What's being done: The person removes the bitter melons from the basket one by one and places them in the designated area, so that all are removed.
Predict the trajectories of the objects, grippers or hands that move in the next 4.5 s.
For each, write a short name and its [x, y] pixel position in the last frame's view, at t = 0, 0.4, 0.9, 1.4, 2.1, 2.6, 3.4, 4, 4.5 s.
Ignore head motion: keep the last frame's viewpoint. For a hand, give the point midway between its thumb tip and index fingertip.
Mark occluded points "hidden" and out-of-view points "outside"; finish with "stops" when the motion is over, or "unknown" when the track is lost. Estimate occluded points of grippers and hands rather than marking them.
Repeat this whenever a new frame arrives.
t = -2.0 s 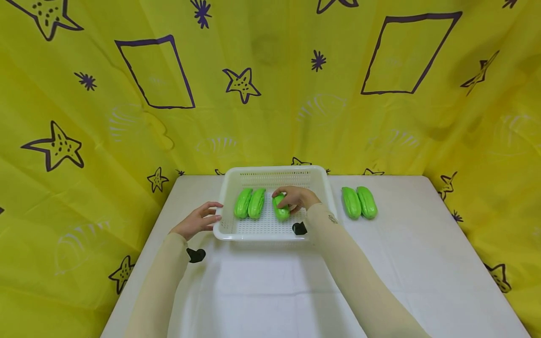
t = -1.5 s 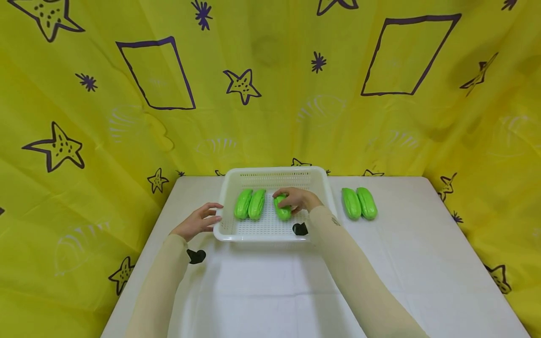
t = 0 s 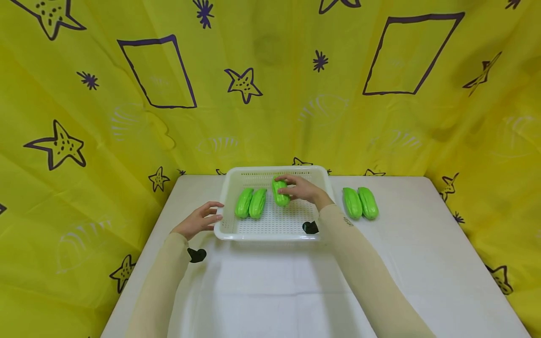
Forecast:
green bitter melon: [281, 193] [281, 187] [288, 182] [321, 182] [373, 183] [388, 199] [384, 205] stops
right hand: [280, 187] [281, 180] [289, 174] [324, 173] [382, 174] [395, 191] [388, 196] [390, 193] [397, 184]

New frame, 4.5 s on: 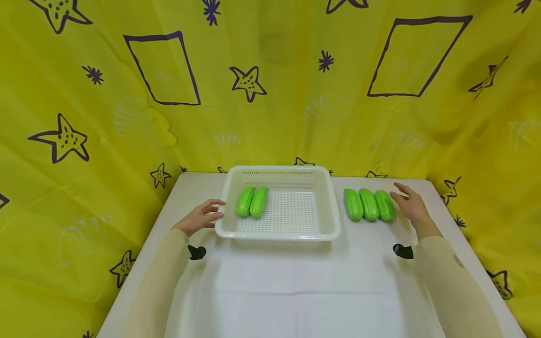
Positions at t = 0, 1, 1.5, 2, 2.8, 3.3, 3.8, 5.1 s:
right hand: [399, 186] [375, 169] [357, 169] [341, 171] [325, 164] [317, 163] [307, 163] [275, 171]

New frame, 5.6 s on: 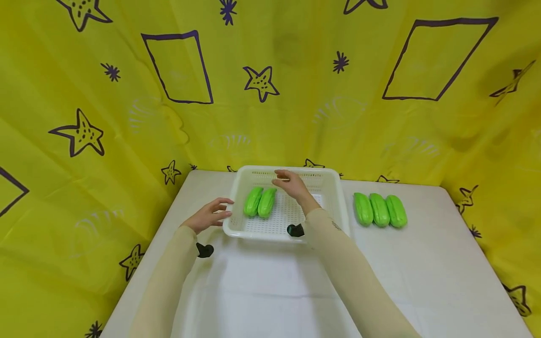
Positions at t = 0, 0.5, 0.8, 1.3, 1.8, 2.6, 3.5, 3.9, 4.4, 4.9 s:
green bitter melon: [266, 203] [266, 203] [266, 203] [266, 205] [267, 206] [279, 207] [285, 208] [286, 204] [285, 193] [292, 191]
right hand: [277, 177] [274, 187] [271, 192] [269, 197] [269, 200] [277, 201] [281, 201] [282, 196] [283, 184] [290, 181]

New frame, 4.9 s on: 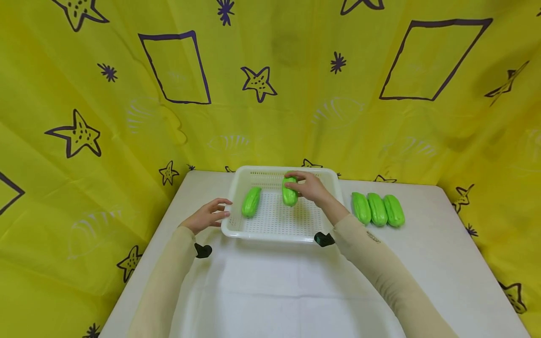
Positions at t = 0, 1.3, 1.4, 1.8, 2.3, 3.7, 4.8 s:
green bitter melon: [290, 191] [326, 189] [330, 190] [340, 196] [359, 207] [376, 247] [375, 245]
right hand: [288, 181] [331, 179] [335, 180] [346, 187] [364, 199] [375, 240] [380, 235]

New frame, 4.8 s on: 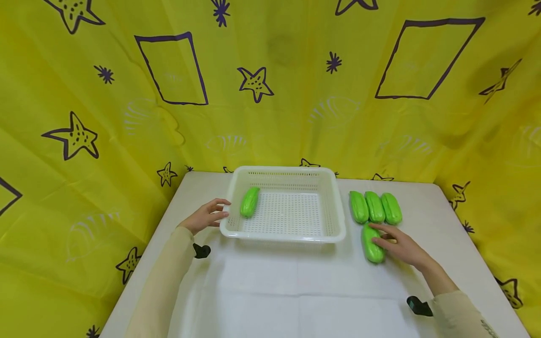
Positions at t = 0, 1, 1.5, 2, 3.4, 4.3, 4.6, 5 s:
right hand: [377, 233] [395, 204] [391, 204] [386, 205] [309, 165] [273, 171] [269, 175] [260, 179]

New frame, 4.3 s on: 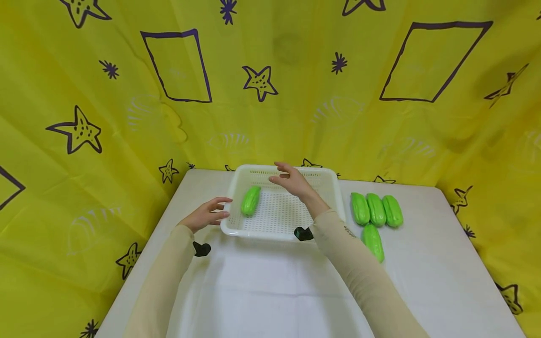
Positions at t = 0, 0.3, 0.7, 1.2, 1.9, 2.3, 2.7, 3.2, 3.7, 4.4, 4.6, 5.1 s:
green bitter melon: [250, 201] [250, 201] [250, 201] [250, 201] [250, 201] [250, 201] [249, 202] [248, 203] [254, 204] [260, 204] [260, 203] [261, 199]
right hand: [276, 170] [271, 174] [263, 178] [258, 175] [257, 185] [254, 194] [253, 194] [250, 197] [253, 199] [257, 201] [258, 200] [257, 196]

